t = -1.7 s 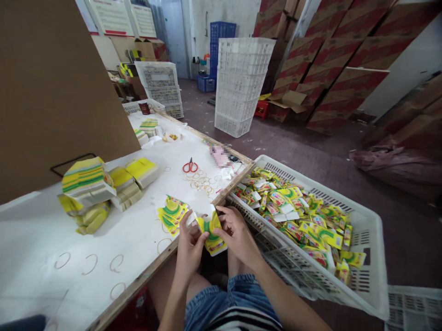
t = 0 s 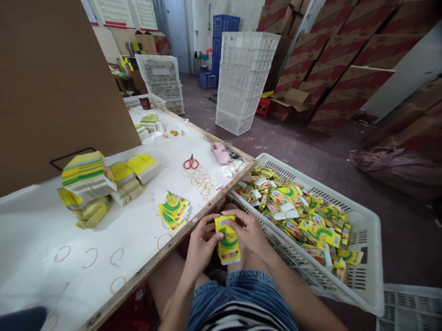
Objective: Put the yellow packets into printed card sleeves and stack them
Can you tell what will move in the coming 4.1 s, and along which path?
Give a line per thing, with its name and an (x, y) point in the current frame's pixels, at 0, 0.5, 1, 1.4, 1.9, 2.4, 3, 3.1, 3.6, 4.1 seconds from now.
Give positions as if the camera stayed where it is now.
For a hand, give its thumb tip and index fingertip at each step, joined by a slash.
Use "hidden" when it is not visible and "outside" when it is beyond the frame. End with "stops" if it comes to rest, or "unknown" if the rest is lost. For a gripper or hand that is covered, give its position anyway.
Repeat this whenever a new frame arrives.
yellow printed card sleeve: (228, 239) (234, 203) hidden hidden hidden hidden hidden hidden hidden hidden
yellow printed card sleeve: (174, 208) (174, 208) (169, 208) (184, 225) (195, 228) (208, 229) (219, 239) (221, 239) (223, 238) (265, 208)
left hand: (226, 235)/(219, 219) (181, 224)/(177, 215) (181, 228)/(178, 221) (177, 227)/(184, 217) (190, 224)/(192, 223) (204, 229)/(194, 208) (217, 240)/(208, 215) (217, 238)/(213, 220) (220, 237)/(217, 219) (216, 229)/(211, 211)
right hand: (226, 220)/(220, 215) (228, 199)/(225, 195) (181, 206)/(182, 203) (193, 220)/(195, 216) (199, 230)/(199, 229) (213, 226)/(213, 205) (224, 216)/(220, 209) (231, 212)/(225, 206) (224, 229)/(221, 216) (274, 205)/(271, 196)

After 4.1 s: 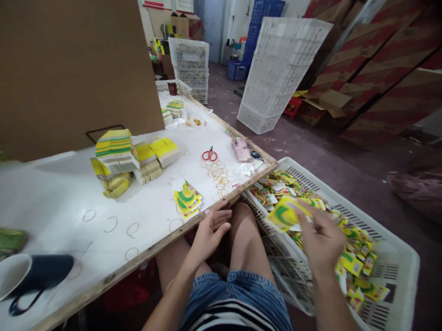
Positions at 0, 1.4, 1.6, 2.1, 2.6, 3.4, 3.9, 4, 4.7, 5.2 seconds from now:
yellow printed card sleeve: (187, 197) (206, 218) (209, 221) (210, 228) (210, 235) (210, 233) (226, 222) (226, 223) (234, 236) (232, 232)
left hand: (229, 224)/(226, 205) (199, 215)/(205, 203) (203, 214)/(208, 202) (205, 214)/(214, 208) (215, 222)/(222, 212) (215, 217)/(218, 209) (223, 222)/(211, 202) (223, 225)/(214, 201) (232, 239)/(226, 212) (228, 234)/(230, 212)
right hand: (298, 213)/(295, 203) (209, 216)/(209, 210) (214, 218)/(212, 212) (215, 224)/(214, 200) (220, 225)/(223, 220) (219, 224)/(227, 199) (231, 215)/(236, 202) (233, 218)/(236, 201) (239, 218)/(233, 211) (235, 228)/(233, 213)

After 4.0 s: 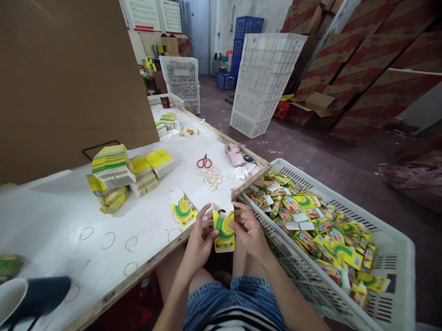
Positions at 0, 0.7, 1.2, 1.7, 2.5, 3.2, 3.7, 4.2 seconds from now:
yellow printed card sleeve: (224, 227) (232, 240) (230, 236) (235, 240) (331, 211) stops
yellow printed card sleeve: (183, 208) (183, 208) (183, 208) (183, 208) (180, 206) (203, 222) (215, 223) (227, 234)
left hand: (221, 230)/(211, 207) (230, 243)/(223, 217) (226, 238)/(227, 217) (234, 239)/(230, 218) (191, 224)/(181, 209) (195, 226)/(205, 210) (208, 218)/(207, 213) (221, 230)/(215, 210)
right hand: (230, 222)/(232, 205) (235, 221)/(230, 215) (233, 232)/(230, 217) (234, 224)/(230, 216) (190, 210)/(190, 207) (209, 214)/(210, 213) (216, 220)/(216, 221) (229, 224)/(225, 208)

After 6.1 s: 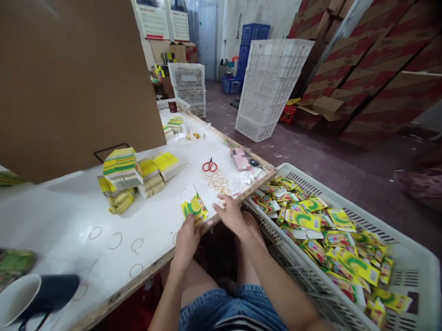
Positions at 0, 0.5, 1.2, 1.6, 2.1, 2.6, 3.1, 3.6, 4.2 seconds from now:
yellow printed card sleeve: (194, 207) (198, 206) (216, 226) (219, 228) (216, 244) (220, 238) (227, 240) (234, 250) (231, 246)
left hand: (198, 223)/(198, 216) (190, 224)/(186, 214) (214, 232)/(218, 214) (215, 229)/(220, 212) (213, 231)/(222, 221) (216, 225)/(217, 223) (223, 239)/(218, 214) (230, 247)/(226, 220) (231, 242)/(227, 222)
right hand: (215, 205)/(216, 198) (204, 200)/(203, 203) (218, 222)/(217, 216) (220, 222)/(223, 213) (221, 233)/(219, 228) (221, 233)/(217, 227) (232, 232)/(231, 215) (245, 223)/(234, 220) (231, 231)/(230, 221)

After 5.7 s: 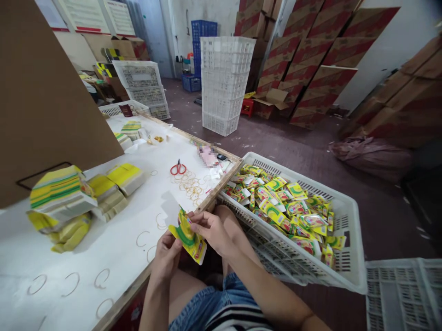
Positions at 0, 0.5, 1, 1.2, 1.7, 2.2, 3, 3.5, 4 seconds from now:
yellow printed card sleeve: (189, 235) (204, 233) (212, 249) (215, 255) (219, 255) (216, 242) hidden hidden hidden
left hand: (183, 240)/(189, 230) (200, 228)/(194, 221) (211, 249)/(204, 231) (215, 255)/(210, 238) (217, 254)/(209, 220) (216, 242)/(212, 225) (182, 220)/(180, 212) (142, 224)/(147, 219) (145, 226)/(149, 219)
right hand: (188, 227)/(191, 222) (204, 226)/(207, 226) (217, 236)/(211, 222) (218, 234)/(216, 239) (224, 232)/(223, 240) (222, 233)/(217, 221) (245, 199)/(248, 191) (129, 192)/(137, 176) (133, 193)/(137, 174)

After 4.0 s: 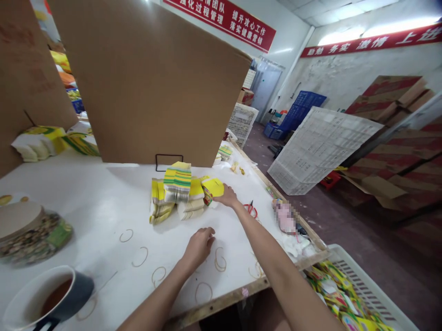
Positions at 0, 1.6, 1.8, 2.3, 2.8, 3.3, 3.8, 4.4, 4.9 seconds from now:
bundle of flat yellow card sleeves: (213, 189) (224, 250) stops
red-handled scissors: (251, 210) hidden (261, 203) (241, 276) (257, 236) (250, 219) stops
left hand: (211, 239)/(216, 236) (217, 240)/(219, 241) (216, 237)/(218, 242) (214, 233)/(219, 239) (206, 224)/(210, 228) (201, 220)/(204, 219) (196, 223)/(200, 224) (222, 230)/(227, 230) (220, 228)/(224, 228)

